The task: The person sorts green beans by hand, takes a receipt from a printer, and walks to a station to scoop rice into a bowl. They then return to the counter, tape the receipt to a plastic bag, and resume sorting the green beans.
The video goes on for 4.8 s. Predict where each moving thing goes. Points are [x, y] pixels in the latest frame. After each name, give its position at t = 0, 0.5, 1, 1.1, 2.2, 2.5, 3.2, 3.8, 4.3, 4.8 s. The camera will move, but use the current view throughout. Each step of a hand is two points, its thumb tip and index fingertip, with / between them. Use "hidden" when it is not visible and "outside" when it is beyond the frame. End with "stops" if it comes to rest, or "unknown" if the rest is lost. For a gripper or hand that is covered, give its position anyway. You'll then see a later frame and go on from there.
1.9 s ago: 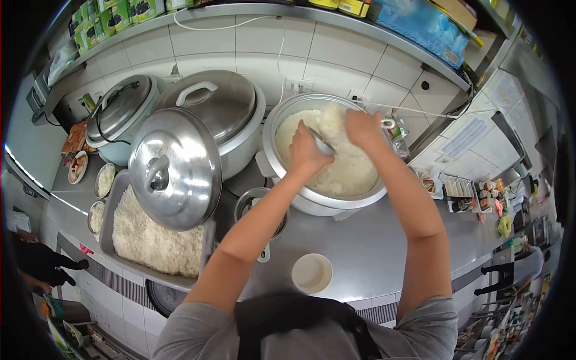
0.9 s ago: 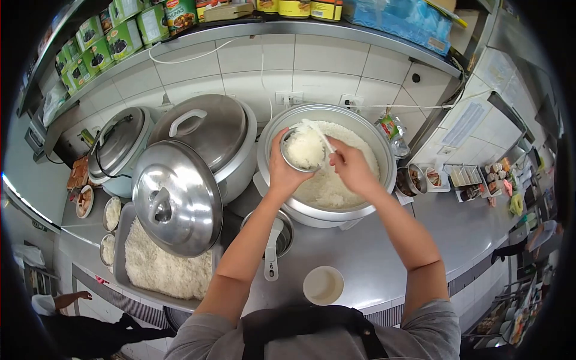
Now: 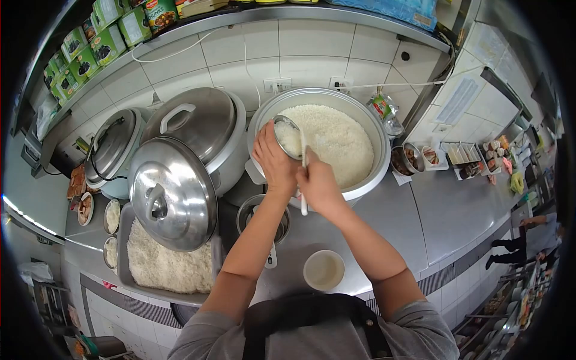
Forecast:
small metal bowl: [287, 137] [269, 143] [267, 144] [267, 144] [287, 146] [284, 146] [291, 145] [285, 148] [276, 153] [270, 193]
white rice paddle: [304, 162] [320, 137] [333, 138] [329, 139] [294, 138] [294, 143] [300, 139] [322, 130] [322, 135] [275, 195]
left hand: [300, 146]/[271, 121] [293, 149]/[239, 139] [291, 149]/[236, 139] [293, 149]/[237, 138] [309, 159]/[266, 128] [303, 159]/[264, 127] [304, 162]/[272, 124] [304, 161]/[262, 130] [294, 164]/[250, 136] [289, 210]/[251, 170]
right hand: [302, 169]/[303, 150] [331, 133]/[328, 128] [308, 158]/[306, 155] [304, 163]/[300, 158] [311, 164]/[306, 137] [314, 164]/[304, 141] [319, 160]/[308, 138] [326, 154]/[326, 133] [339, 158]/[337, 136] [295, 213]/[277, 191]

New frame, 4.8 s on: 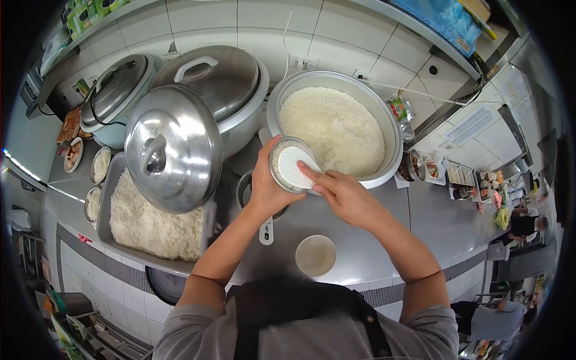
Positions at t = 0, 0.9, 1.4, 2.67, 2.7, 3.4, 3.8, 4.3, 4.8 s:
small metal bowl: [292, 165] [258, 164] [196, 215] [315, 256] [315, 255] [371, 241] [355, 235] [285, 197] [261, 187]
white rice paddle: [298, 168] [278, 166] [275, 192] [277, 203] stops
left hand: [307, 187]/[278, 137] [277, 186]/[233, 135] [222, 230]/[157, 194] [292, 243]/[285, 210] [292, 243]/[286, 210] [309, 263]/[327, 250] [336, 248]/[348, 208] [205, 214]/[181, 194] [159, 160]/[145, 152]
right hand: [316, 190]/[302, 164] [296, 183]/[286, 163] [278, 198]/[280, 199] [300, 265]/[314, 251] [301, 265]/[315, 252] [359, 245]/[374, 240] [377, 239]/[360, 229] [279, 199]/[286, 181] [277, 226]/[279, 214]

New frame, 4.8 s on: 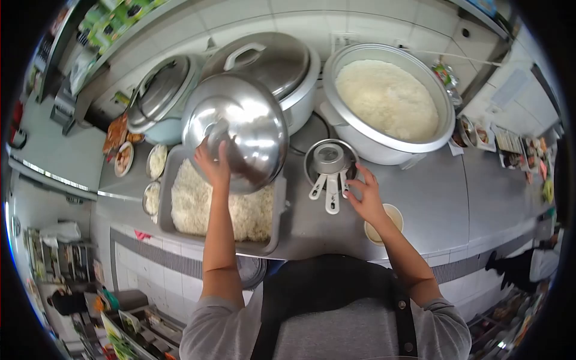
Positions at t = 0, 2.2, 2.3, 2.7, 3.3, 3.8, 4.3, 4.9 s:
shiny steel rice cooker lid: [235, 133] [374, 74] [374, 74] [374, 74] [374, 74] hidden hidden hidden
white paper receipt: [456, 149] [456, 149] [456, 149] [462, 150] [450, 145] [522, 191] [556, 211] hidden
left hand: [223, 142]/[208, 137] [472, 179]/[481, 160] [462, 183]/[468, 165] [465, 164]/[460, 159] [453, 161]/[452, 151] [524, 198]/[528, 190] unknown
right hand: [347, 195]/[349, 183] [378, 344]/[379, 345] [378, 334]/[375, 334] [385, 336]/[381, 333] [423, 317]/[419, 316] [519, 309]/[519, 309] unknown

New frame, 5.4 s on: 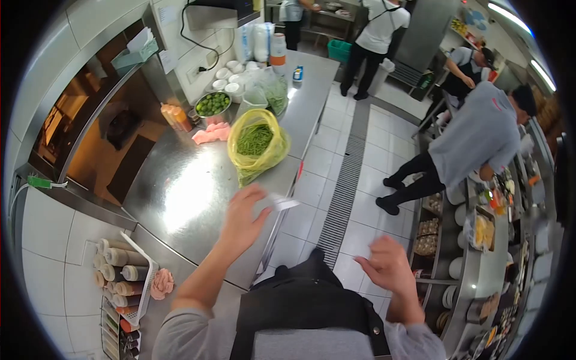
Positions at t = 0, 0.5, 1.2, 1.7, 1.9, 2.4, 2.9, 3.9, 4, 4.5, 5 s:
white paper receipt: [281, 202] [197, 191] [314, 96] [207, 254] [222, 255] [169, 292] [217, 203] [285, 78] [293, 78] [312, 93] hidden
bright pink cloth: [212, 133] [212, 133] [212, 133] [205, 137] [205, 140] [245, 280] [215, 193] [206, 166] stops
left hand: [270, 212]/[266, 198] [192, 171]/[198, 179] [308, 82]/[301, 88] [190, 253]/[202, 254] [204, 256]/[216, 257] [154, 289]/[157, 287] [199, 193]/[191, 190] [271, 77]/[270, 85] [283, 79]/[280, 86] [310, 92]/[301, 87] [304, 87]/[300, 87]
right hand: [360, 262]/[383, 269] [361, 114]/[374, 114] [251, 128]/[232, 115] [215, 132]/[205, 130] [213, 141]/[204, 140] [227, 265]/[221, 272] [189, 184]/[191, 192] [301, 71]/[294, 67] [301, 76]/[298, 72] [303, 77]/[305, 84] [303, 81]/[305, 83]

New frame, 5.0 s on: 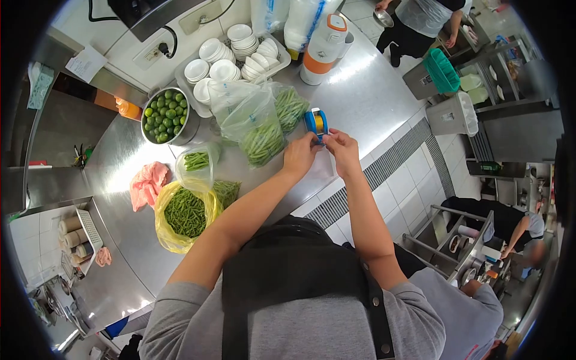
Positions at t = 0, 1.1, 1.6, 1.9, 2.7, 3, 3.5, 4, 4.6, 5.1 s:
white paper receipt: hidden [203, 197] [185, 201] [198, 210] [192, 216] [199, 215] [195, 192] [177, 60] [187, 35] [182, 31]
left hand: [320, 147]/[314, 141] [194, 182]/[177, 190] [126, 209]/[153, 188] [180, 216]/[176, 182] [195, 224]/[193, 200] [200, 224]/[199, 203] [190, 204]/[185, 183] [179, 85]/[185, 73] [191, 55]/[204, 48] [160, 152]/[158, 137]
right hand: [324, 138]/[325, 142] [252, 166]/[254, 158] [198, 194]/[187, 189] [218, 211]/[211, 216] [196, 223]/[203, 215] [197, 219]/[205, 205] [210, 141]/[214, 120] [163, 31]/outside [168, 8]/outside [181, 18]/outside

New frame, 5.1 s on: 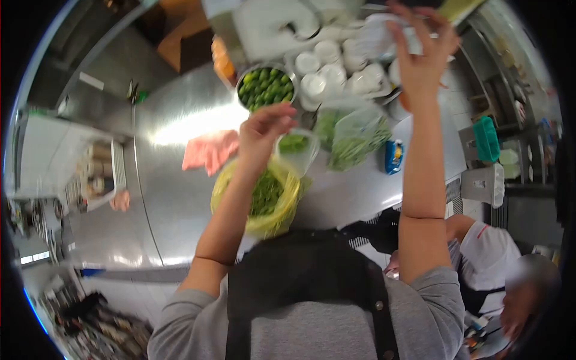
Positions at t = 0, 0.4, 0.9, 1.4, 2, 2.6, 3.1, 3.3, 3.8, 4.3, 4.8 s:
bright pink cloth: [211, 150] [211, 150] [220, 147] [182, 174] [230, 146] [236, 141] stops
pale peach rag: [120, 201] [120, 201] [120, 201] [120, 201] [119, 201] [166, 141] [170, 87] [192, 99] [149, 230] [163, 210] [163, 210]
left hand: [284, 120]/[286, 106] [167, 171]/[165, 166] [218, 130]/[221, 132] [167, 184]/[170, 186] [121, 199]/[112, 200] [175, 137]/[159, 135] [172, 82]/[174, 76] [195, 102]/[199, 92] [154, 235]/[150, 226] [175, 196]/[162, 191] [243, 203]/[245, 194]
right hand: [389, 29]/[396, 10] [321, 137]/[326, 116] [330, 156]/[324, 148] [205, 181]/[193, 177] [238, 137]/[235, 136] [194, 174]/[192, 162] [202, 165]/[200, 152] [175, 178]/[170, 166] [199, 190]/[185, 182] [217, 248]/[212, 246] [260, 195]/[253, 189]

